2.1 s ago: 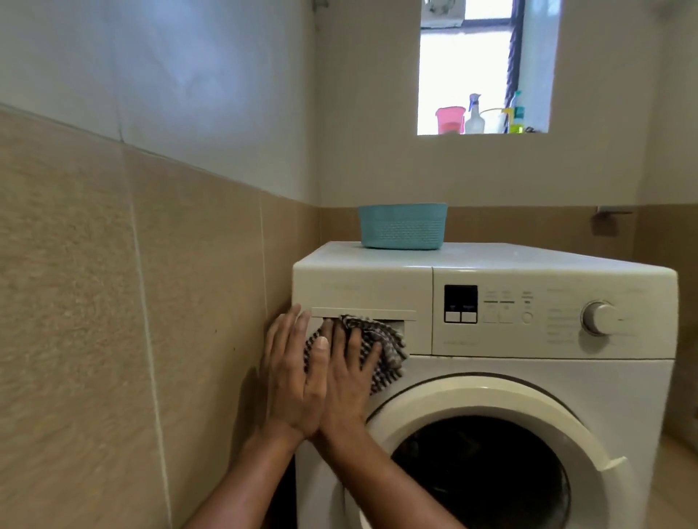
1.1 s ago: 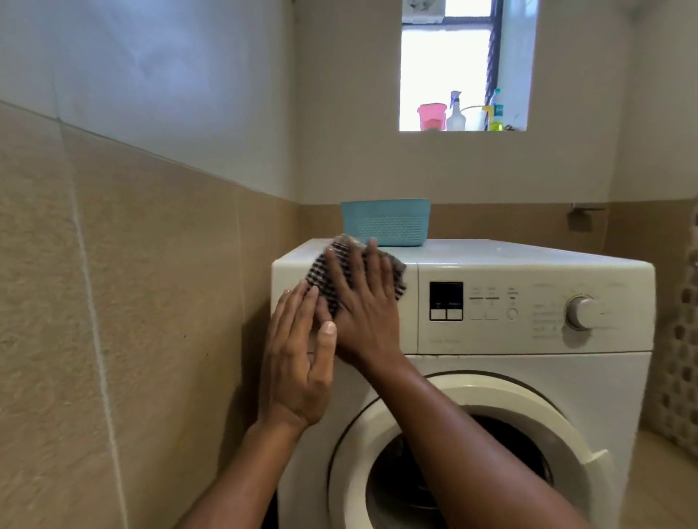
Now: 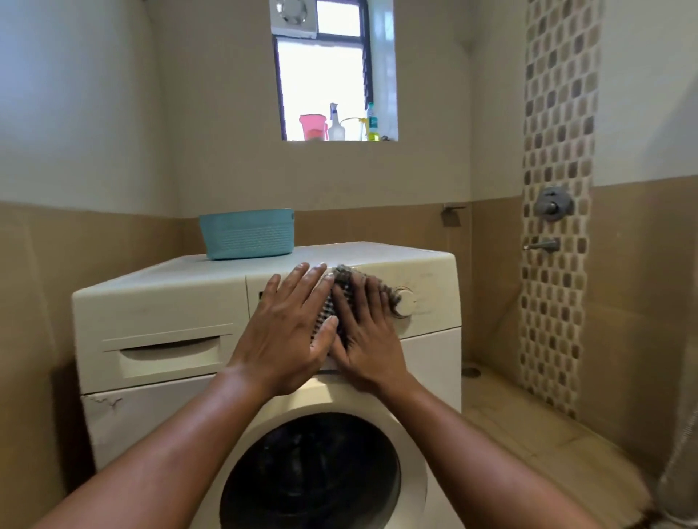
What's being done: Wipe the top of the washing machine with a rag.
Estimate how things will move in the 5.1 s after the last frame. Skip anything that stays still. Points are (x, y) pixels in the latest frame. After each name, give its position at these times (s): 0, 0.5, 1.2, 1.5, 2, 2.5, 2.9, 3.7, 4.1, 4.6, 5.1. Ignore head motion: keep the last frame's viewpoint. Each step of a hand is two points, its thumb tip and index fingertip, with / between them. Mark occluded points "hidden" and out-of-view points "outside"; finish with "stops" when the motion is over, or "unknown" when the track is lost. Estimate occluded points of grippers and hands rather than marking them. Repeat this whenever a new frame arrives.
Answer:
black-and-white checkered rag: (351, 301) (438, 313) (273, 291) (160, 281) (197, 367) (158, 390) (154, 381) (65, 356) (148, 302) (120, 391) (56, 289)
left hand: (333, 318)/(330, 274) (353, 329)/(345, 291) (223, 342)/(217, 298) (115, 348)/(101, 302) (98, 402)/(83, 352) (105, 407)/(102, 361) (91, 400)/(94, 357) (44, 396)/(35, 360) (85, 387)/(71, 354) (72, 379)/(40, 369) (73, 287)/(73, 273)
right hand: (331, 331)/(339, 284) (422, 325)/(454, 302) (246, 306)/(280, 262) (117, 305)/(131, 265) (195, 412)/(185, 359) (152, 411)/(193, 355) (129, 401)/(161, 345) (59, 414)/(44, 356) (164, 286)/(174, 249) (119, 406)/(111, 355) (83, 288)/(103, 284)

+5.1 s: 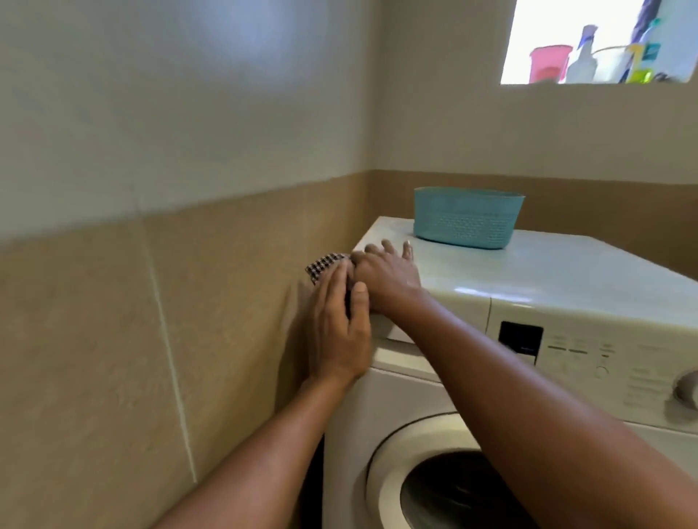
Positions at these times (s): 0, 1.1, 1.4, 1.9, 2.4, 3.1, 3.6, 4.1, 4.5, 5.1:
black-and-white checkered rag: (329, 267) (520, 369) (492, 356) (485, 253) (477, 220) (464, 272) (468, 278) (468, 278) (675, 241) hidden
teal plastic basket: (467, 217) (467, 217) (467, 217) (467, 217) (467, 217) (467, 217) (467, 200) (492, 191) outside hidden
left hand: (357, 284)/(345, 259) (581, 351)/(527, 333) (586, 240)/(488, 301) (497, 135)/(509, 152) (471, 149)/(463, 156) (435, 205)/(446, 213) (441, 188)/(445, 190) (447, 183)/(436, 189) (658, 89)/(639, 104) unknown
right hand: (344, 268)/(351, 261) (607, 321)/(583, 294) (555, 255)/(532, 235) (588, 122)/(554, 170) (512, 148)/(509, 151) (492, 215)/(487, 207) (507, 185)/(509, 183) (562, 187)/(563, 194) outside unknown

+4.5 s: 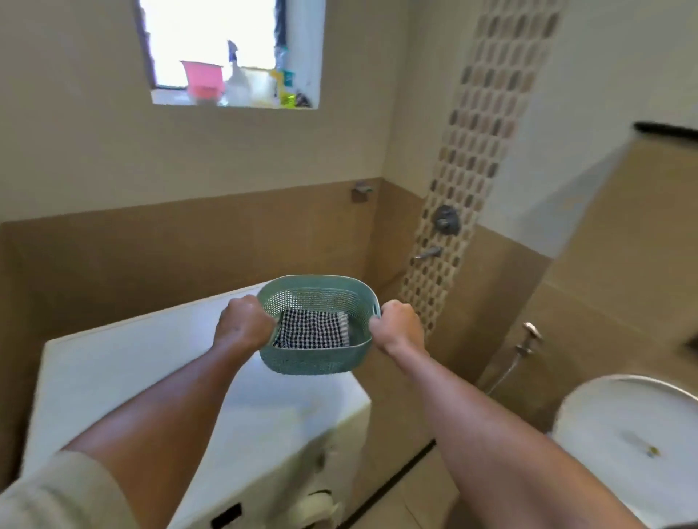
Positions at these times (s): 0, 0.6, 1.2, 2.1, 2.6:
black-and-white checkered rag: (312, 328) outside hidden hidden hidden
teal plastic basket: (317, 325) outside outside outside outside
left hand: (261, 316)/(255, 316) (691, 313)/(686, 329) outside outside outside
right hand: (381, 319)/(382, 322) outside outside outside outside

